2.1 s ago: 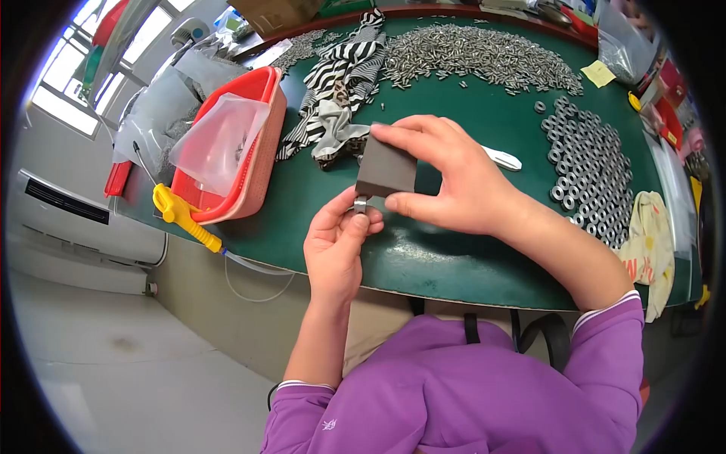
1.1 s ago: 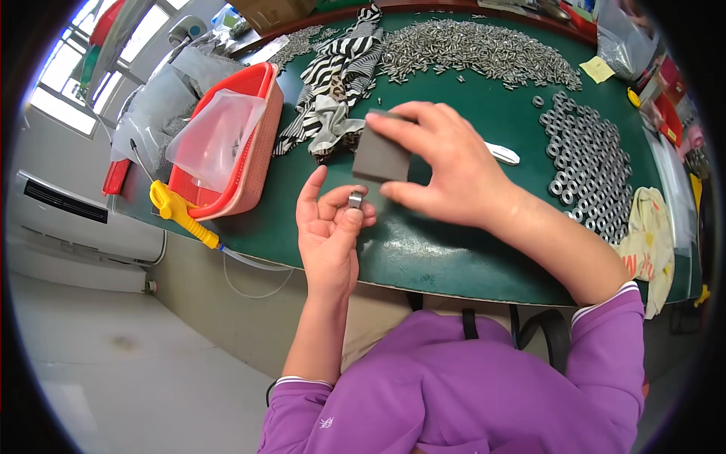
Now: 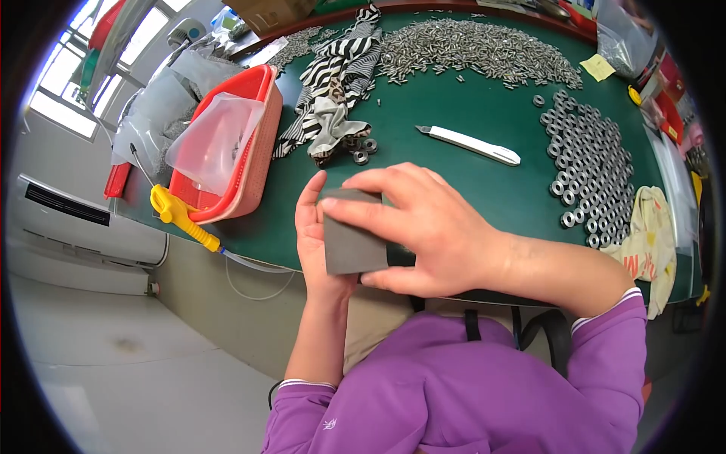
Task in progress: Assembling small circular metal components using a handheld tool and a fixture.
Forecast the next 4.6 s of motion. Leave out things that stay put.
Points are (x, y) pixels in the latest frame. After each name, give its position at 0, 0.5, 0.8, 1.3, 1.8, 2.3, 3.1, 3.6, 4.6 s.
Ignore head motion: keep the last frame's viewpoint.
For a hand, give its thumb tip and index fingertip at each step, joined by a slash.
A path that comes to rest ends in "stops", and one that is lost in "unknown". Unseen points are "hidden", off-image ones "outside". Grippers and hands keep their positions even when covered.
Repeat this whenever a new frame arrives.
dark gray sanding block: (355, 234) (370, 169) (355, 227) (365, 186) (379, 156) (353, 214) (371, 167) (354, 191) (360, 207)
left hand: (325, 209)/(327, 174) (346, 213)/(322, 174) (323, 209)/(319, 174) (343, 209)/(320, 171) (344, 212)/(336, 179) (337, 212)/(326, 182) (349, 216)/(316, 174) (340, 207)/(320, 167) (346, 207)/(330, 178)
right hand: (376, 271)/(338, 206) (385, 202)/(370, 134) (377, 259)/(342, 192) (382, 226)/(360, 153) (392, 189)/(383, 122) (377, 250)/(342, 183) (383, 202)/(372, 132) (370, 229)/(347, 158) (378, 249)/(349, 178)

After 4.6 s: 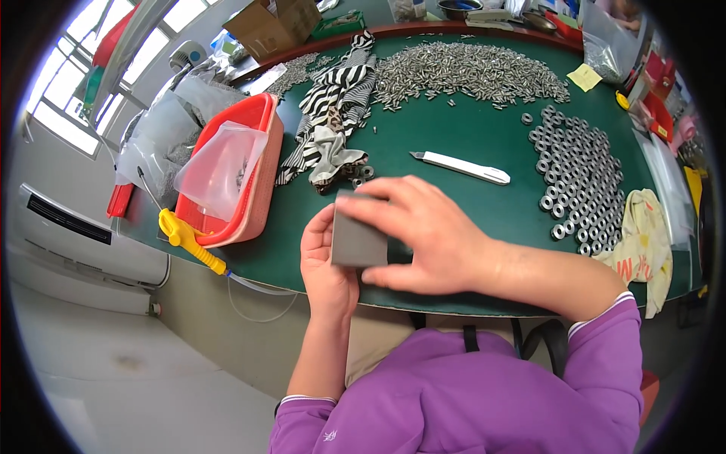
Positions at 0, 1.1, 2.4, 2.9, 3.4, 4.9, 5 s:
dark gray sanding block: (360, 232) (369, 193) (376, 181) (359, 215) hidden (392, 136) (390, 136)
small metal ring: hidden (349, 227) (344, 218) (343, 225) (341, 231) (332, 213) (330, 211)
left hand: (347, 231)/(332, 204) (347, 230)/(318, 196) (339, 227)/(336, 210) (341, 234)/(333, 230) (339, 236)/(331, 231) (328, 226)/(326, 214) (325, 223)/(324, 211)
right hand: (378, 270)/(350, 205) (380, 228)/(368, 159) (388, 218)/(375, 150) (373, 255)/(347, 186) unknown

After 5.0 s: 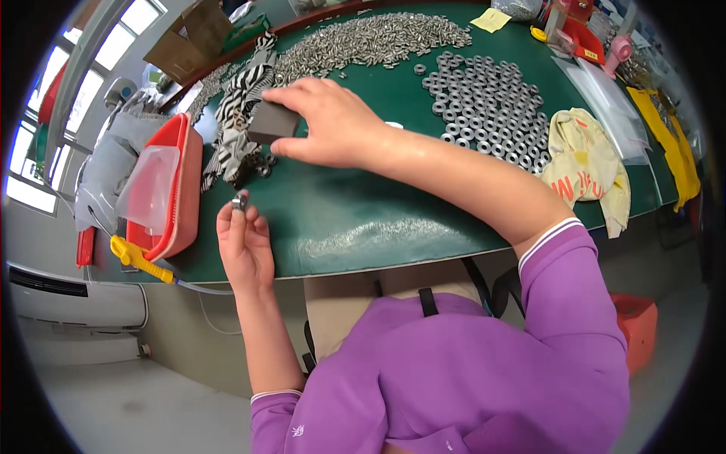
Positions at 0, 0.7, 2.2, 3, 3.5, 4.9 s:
dark gray sanding block: (273, 123) (347, 88) (348, 110) (232, 177) (255, 143) (245, 215)
small metal ring: (239, 202) (265, 185) (268, 193) (253, 194) (243, 194) hidden
left hand: (237, 214)/(235, 203) (261, 192)/(259, 185) (265, 200)/(264, 193) (247, 203)/(239, 196) (242, 204)/(236, 182) (244, 212)/(243, 193)
right hand: (282, 151)/(273, 98) (351, 123)/(351, 59) (351, 146)/(357, 79) (257, 211)/(222, 155) (265, 173)/(253, 118) (269, 232)/(230, 182)

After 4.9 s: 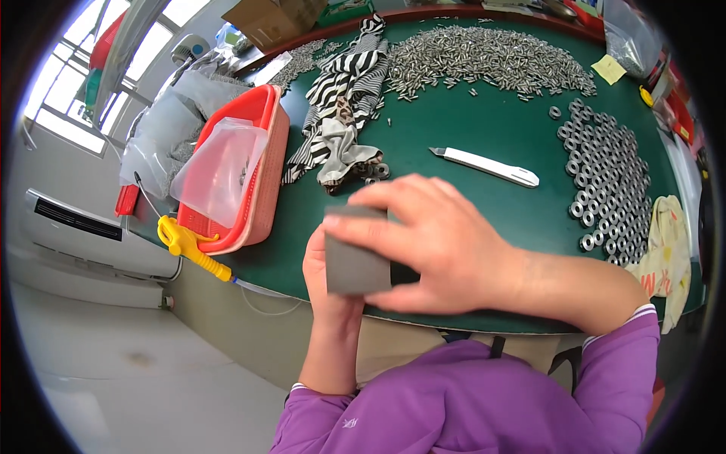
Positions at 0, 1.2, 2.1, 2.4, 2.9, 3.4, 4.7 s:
dark gray sanding block: (357, 252) (385, 168) (354, 228) (350, 240) (391, 158) (382, 164) (350, 249)
left hand: (344, 235)/(344, 209) (346, 230)/(339, 198) (343, 235)/(330, 202) (334, 232)/(321, 194) (345, 234)/(322, 190) (347, 232)/(327, 188) (318, 233)/(321, 189)
right hand: (381, 274)/(347, 207) (397, 202)/(390, 132) (377, 252)/(359, 177) (373, 275)/(344, 201) (395, 203)/(389, 131) (394, 198)/(386, 127) (373, 275)/(345, 202)

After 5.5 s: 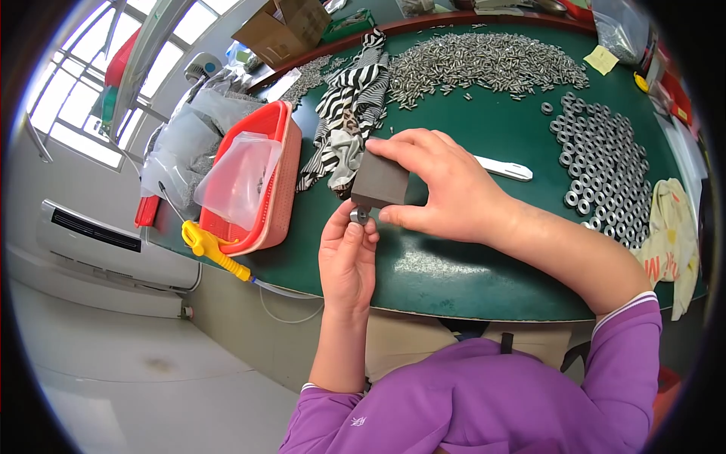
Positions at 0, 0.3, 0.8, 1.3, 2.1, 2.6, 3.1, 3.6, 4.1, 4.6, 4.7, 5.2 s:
dark gray sanding block: (380, 177) (373, 187) (385, 167) (384, 159) (381, 168) (387, 151) (386, 167) (384, 175) (370, 211) (357, 239) (364, 210) (359, 235)
left hand: (354, 224)/(351, 199) (345, 225)/(352, 206) (349, 227)/(358, 207) (340, 223)/(353, 205) (337, 227)/(346, 206) (353, 219)/(343, 193) (360, 218)/(350, 198) (361, 219)/(354, 201) (358, 219)/(340, 195) (339, 216)/(339, 196) (353, 221)/(340, 195) (352, 222)/(339, 196)
right hand: (394, 214)/(377, 145) (390, 223)/(371, 160) (396, 209)/(374, 143) (399, 191)/(384, 127) (392, 214)/(367, 154) (402, 181)/(385, 119) (402, 197)/(382, 135) (399, 207)/(381, 145) (387, 253)/(356, 193) (381, 270)/(342, 213) (383, 247)/(354, 183) (381, 257)/(350, 195)

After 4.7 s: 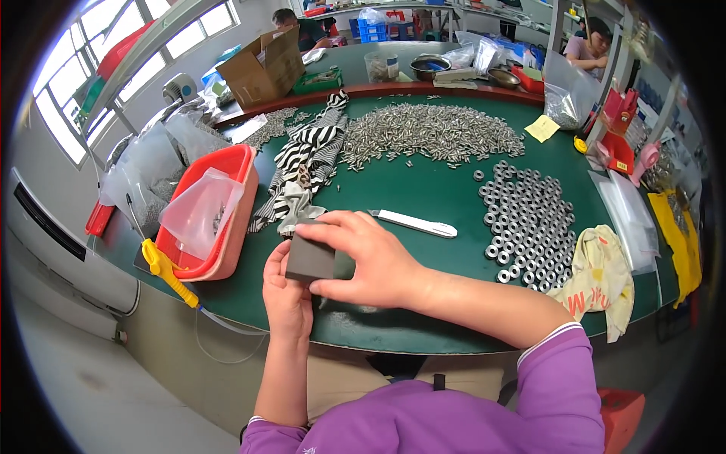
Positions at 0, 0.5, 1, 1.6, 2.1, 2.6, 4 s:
dark gray sanding block: (311, 254) (305, 275) (326, 225) (320, 238) (330, 226) (306, 274) (306, 273)
left hand: (300, 263)/(290, 241) (299, 264)/(288, 241) (302, 265)/(295, 249) (300, 269)/(296, 257) (302, 269)/(292, 249) (297, 267)/(296, 253) (294, 266)/(298, 259)
right hand: (324, 288)/(305, 230) (322, 296)/(301, 240) (336, 254)/(329, 197) (331, 273)/(319, 215) (336, 257)/(329, 201) (322, 305)/(299, 248) (320, 302)/(302, 245)

